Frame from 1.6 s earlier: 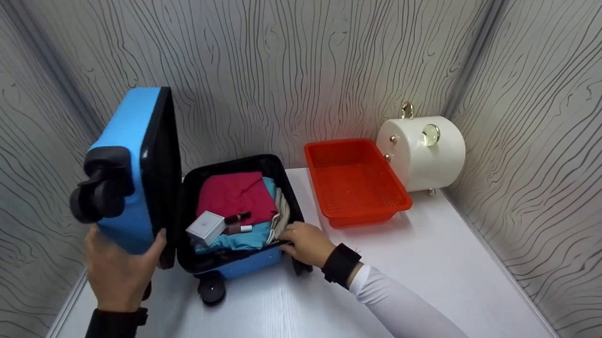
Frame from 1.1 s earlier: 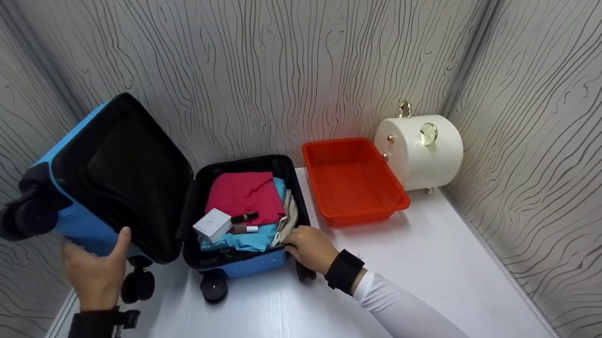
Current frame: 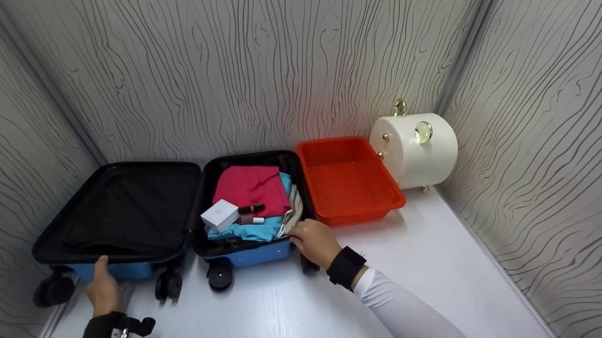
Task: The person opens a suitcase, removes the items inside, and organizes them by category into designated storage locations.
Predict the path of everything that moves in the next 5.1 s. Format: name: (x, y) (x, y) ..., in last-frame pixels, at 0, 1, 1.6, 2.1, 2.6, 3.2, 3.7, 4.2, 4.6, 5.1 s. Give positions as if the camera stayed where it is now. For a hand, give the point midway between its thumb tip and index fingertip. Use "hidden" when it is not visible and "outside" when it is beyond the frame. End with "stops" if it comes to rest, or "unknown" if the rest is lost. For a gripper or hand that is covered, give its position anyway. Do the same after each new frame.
red plastic basket: (349, 180) (349, 180) (349, 180) (349, 180) (351, 185) (357, 206) (360, 210) stops
left hand: (106, 273) (142, 244) (231, 257) (232, 260) (232, 260) (231, 266) (232, 267) (231, 210) (226, 184) (226, 196)
right hand: (296, 244) (291, 242) (291, 241) (327, 219) (331, 237) (337, 264) (338, 267) (305, 221) (289, 191) (282, 202)

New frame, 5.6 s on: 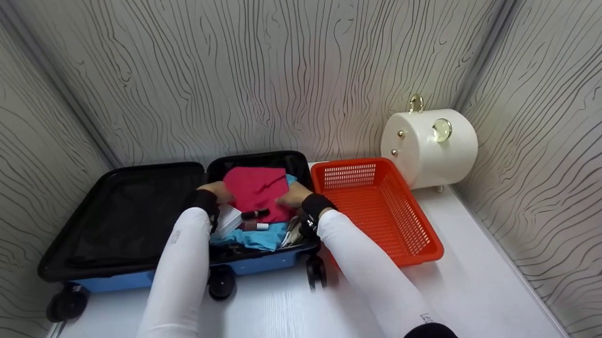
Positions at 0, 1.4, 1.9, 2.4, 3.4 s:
folded pink garment: (257, 192) (251, 180) (255, 175) (264, 175) hidden
left hand: (237, 209) (241, 168) (243, 167) (252, 178) unknown
right hand: (289, 207) (283, 183) (288, 173) (285, 156) unknown

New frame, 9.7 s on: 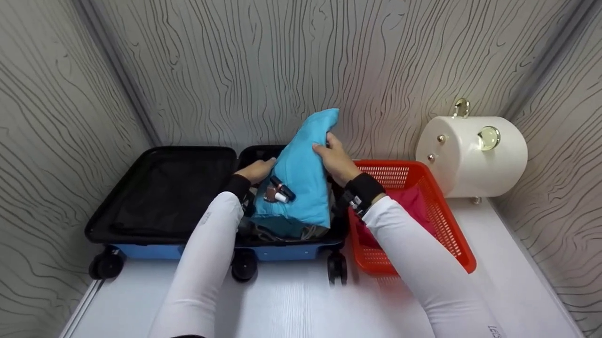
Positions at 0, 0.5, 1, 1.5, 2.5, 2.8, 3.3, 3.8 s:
folded light blue garment: hidden (300, 172) (302, 174) (299, 173) (307, 150) (314, 157) (321, 161) (336, 165)

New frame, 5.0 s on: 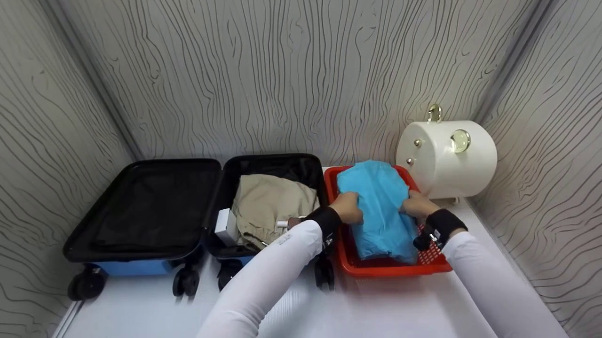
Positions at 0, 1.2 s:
right hand: (411, 211) (375, 217)

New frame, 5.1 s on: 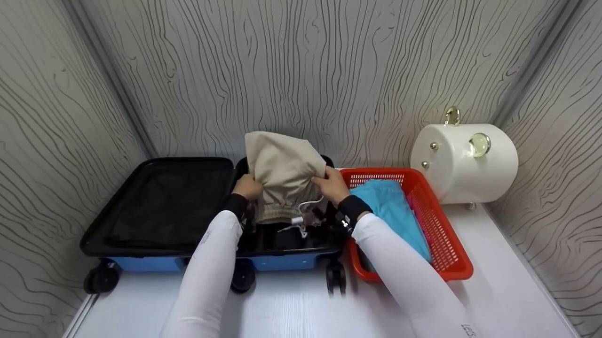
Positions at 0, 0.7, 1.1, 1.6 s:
beige drawstring shorts: (285, 177) (296, 171) (307, 167) (340, 157)
left hand: (267, 192) (276, 171) (284, 154) (320, 147)
right hand: (320, 183) (328, 158) (336, 147) (365, 148)

